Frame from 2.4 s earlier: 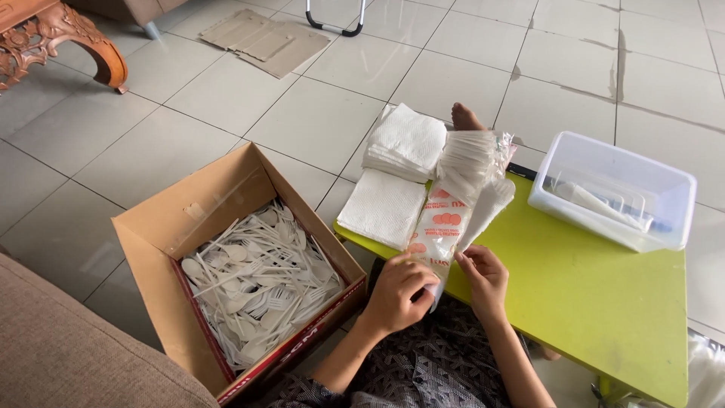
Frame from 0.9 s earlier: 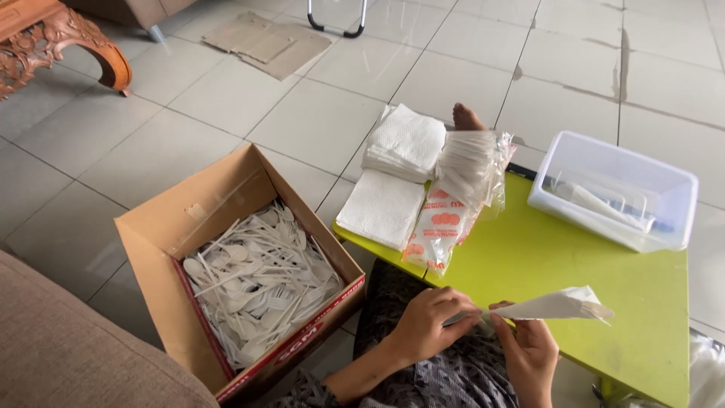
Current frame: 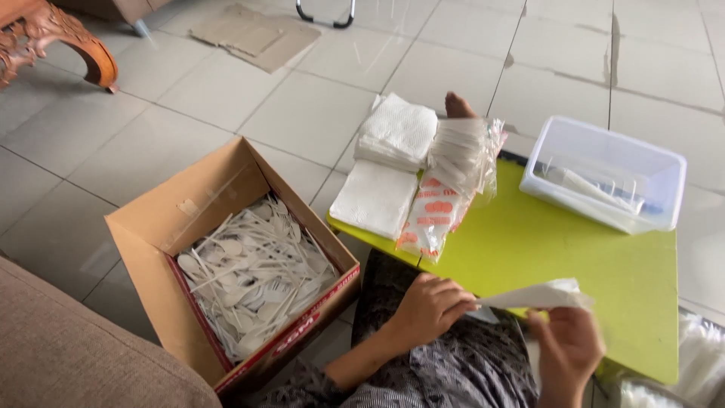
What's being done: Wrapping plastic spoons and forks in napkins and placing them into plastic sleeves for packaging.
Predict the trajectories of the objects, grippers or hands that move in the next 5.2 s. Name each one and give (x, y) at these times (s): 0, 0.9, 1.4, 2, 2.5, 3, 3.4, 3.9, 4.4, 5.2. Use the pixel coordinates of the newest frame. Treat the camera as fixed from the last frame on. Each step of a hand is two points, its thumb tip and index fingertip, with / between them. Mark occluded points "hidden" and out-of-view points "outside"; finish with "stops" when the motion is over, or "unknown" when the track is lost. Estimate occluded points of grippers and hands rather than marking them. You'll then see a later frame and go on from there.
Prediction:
napkin-wrapped cutlery roll: (535, 297) (531, 296) (521, 293) (490, 311) (494, 275) (605, 160) (577, 199) (571, 196) (587, 196) hidden
clear plastic sleeve: (480, 314) (454, 332) (468, 351) (502, 333) (505, 284) (600, 169) (576, 201) (571, 198) (590, 198) hidden
left hand: (474, 307)/(472, 303) (464, 309)/(466, 309) (479, 333)/(477, 328) (494, 292)/(498, 291) (483, 240)/(490, 235) (565, 152)/(563, 152) (545, 181)/(546, 155) (551, 177)/(545, 170) (341, 193)/(355, 167) (261, 317)/(262, 298)
right hand: (533, 317)/(552, 295) (581, 302)/(575, 281) (568, 275)/(568, 268) (516, 266)/(503, 266) (505, 295)/(514, 257) (626, 183)/(622, 177) (603, 215)/(613, 195) (592, 212)/(601, 207) (462, 146)/(453, 108) (291, 271)/(289, 262)

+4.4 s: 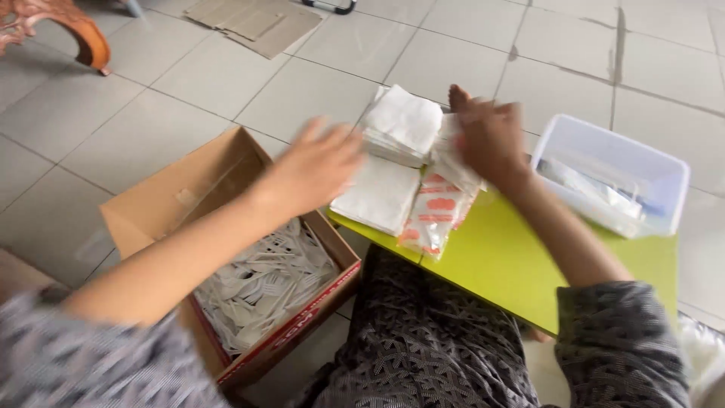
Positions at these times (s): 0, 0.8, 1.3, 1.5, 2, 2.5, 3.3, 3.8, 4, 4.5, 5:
white plastic spoon and fork: hidden hidden hidden hidden (232, 213) (238, 258) (255, 250) (260, 248) (260, 249) (230, 223) (218, 228)
left hand: (344, 178)/(360, 152) (256, 299)/(256, 281) (264, 295)/(268, 278) (259, 292)/(265, 272) (243, 299)/(252, 289) (237, 304)/(239, 299) (252, 286)/(246, 289) (254, 294)/(259, 290) (246, 306)/(253, 297) (208, 240)/(217, 233) (201, 226)/(203, 216)
right hand: (466, 134)/(461, 95) (287, 254)/(284, 245) (293, 253)/(293, 250) (289, 252)/(288, 250) (247, 179)/(240, 178) (250, 231)/(253, 232) (272, 242)/(264, 241) (283, 239)/(275, 237) (284, 240)/(276, 239) (255, 225)/(246, 226) (241, 239)/(236, 241)

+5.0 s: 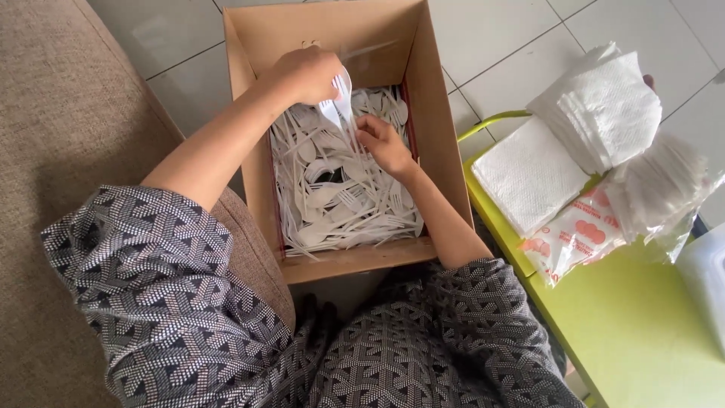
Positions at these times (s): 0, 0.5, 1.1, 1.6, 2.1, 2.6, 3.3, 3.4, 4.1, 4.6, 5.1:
white plastic spoon and fork: (343, 110) (360, 81) (445, 127) (704, 182) (714, 186) outside outside outside outside outside outside
white paper napkin: (529, 176) (529, 176) (529, 176) (529, 176) (516, 174) (571, 196) (622, 404) (610, 382) (602, 342) (591, 340) (609, 342)
left hand: (329, 95)/(334, 85) (345, 79)/(353, 49) (453, 117)/(457, 115) (536, 200)/(564, 162) (532, 203)/(549, 178) (588, 191)/(627, 166) outside outside (535, 386)/(590, 368) (543, 352)/(551, 355) outside/(587, 384)
right hand: (358, 137)/(353, 135) (376, 109)/(371, 120) (454, 158)/(442, 168) (681, 214)/(652, 199) (699, 208)/(676, 188) outside outside outside outside outside outside

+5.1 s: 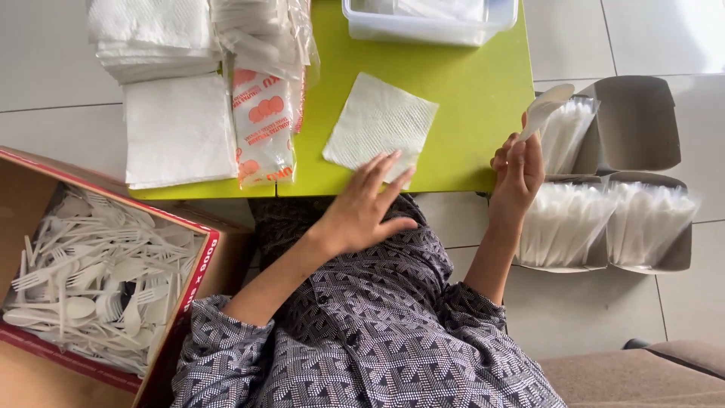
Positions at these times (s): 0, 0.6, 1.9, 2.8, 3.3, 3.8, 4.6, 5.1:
white plastic spoon and fork: (537, 118) (529, 113) (386, 149) stops
left hand: (418, 222)/(410, 168) (396, 191)/(372, 164) (365, 150)/(367, 149) (361, 151)/(365, 151) (369, 146)/(367, 149) (368, 151)/(366, 152) (351, 155)/(363, 151) (347, 154)/(367, 151)
right hand: (523, 143)/(531, 118) (520, 141)/(516, 131) (414, 150)/(411, 146) (431, 157)/(412, 146) (436, 159)/(415, 145) (437, 156)/(413, 145) (383, 178)/(406, 128) (380, 181)/(395, 139)

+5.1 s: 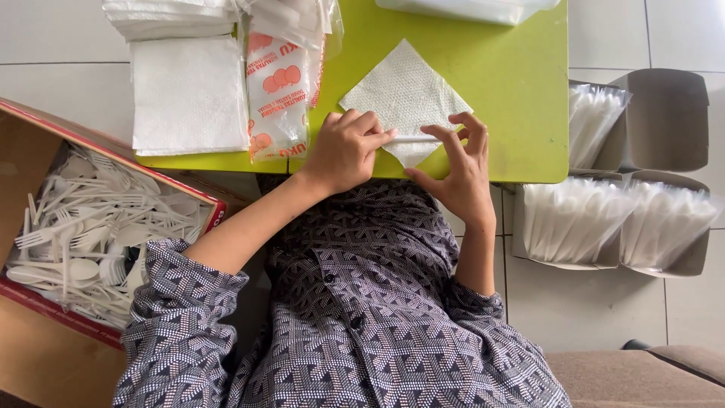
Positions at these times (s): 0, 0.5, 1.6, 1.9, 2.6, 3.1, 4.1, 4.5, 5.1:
white plastic spoon and fork: (406, 138) (401, 137) (398, 137) hidden hidden hidden (353, 120) hidden hidden
left hand: (369, 141)/(390, 139) (374, 137)/(396, 127) (374, 138)/(388, 137) (376, 140)/(385, 141) (372, 144)/(377, 128) (373, 126)/(370, 122) (355, 122)/(361, 109) (357, 136)/(364, 112) (348, 117)/(353, 102)
right hand: (402, 171)/(422, 129) (414, 147)/(414, 122) (410, 143)/(408, 133) (409, 149)/(412, 132) (421, 152)/(417, 137) (420, 143)/(411, 136) (429, 135)/(418, 126) (431, 138)/(422, 131) (437, 136)/(428, 130)

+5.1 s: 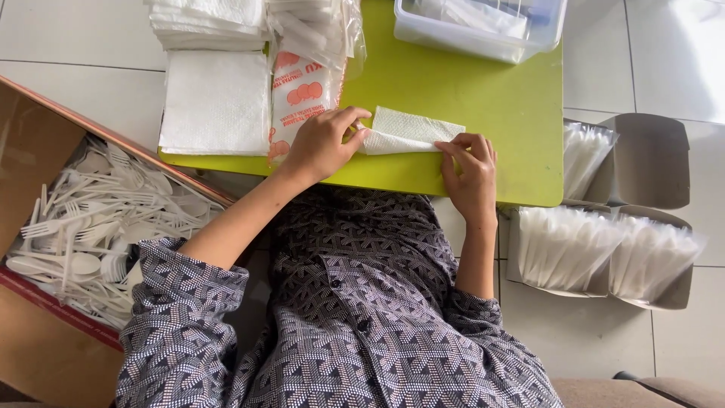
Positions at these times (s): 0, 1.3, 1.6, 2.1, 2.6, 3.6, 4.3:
left hand: (363, 131)/(368, 117) (358, 148)/(360, 126) (362, 136)/(359, 124) (357, 126)/(361, 106) (353, 127)/(366, 109) (357, 133)/(372, 123) (362, 140)/(375, 116)
right hand: (445, 153)/(437, 147) (444, 148)/(445, 143) (447, 148)/(446, 140) (446, 149)/(444, 137) (447, 147)/(447, 126) (448, 137)/(447, 129) (454, 154)/(445, 148)

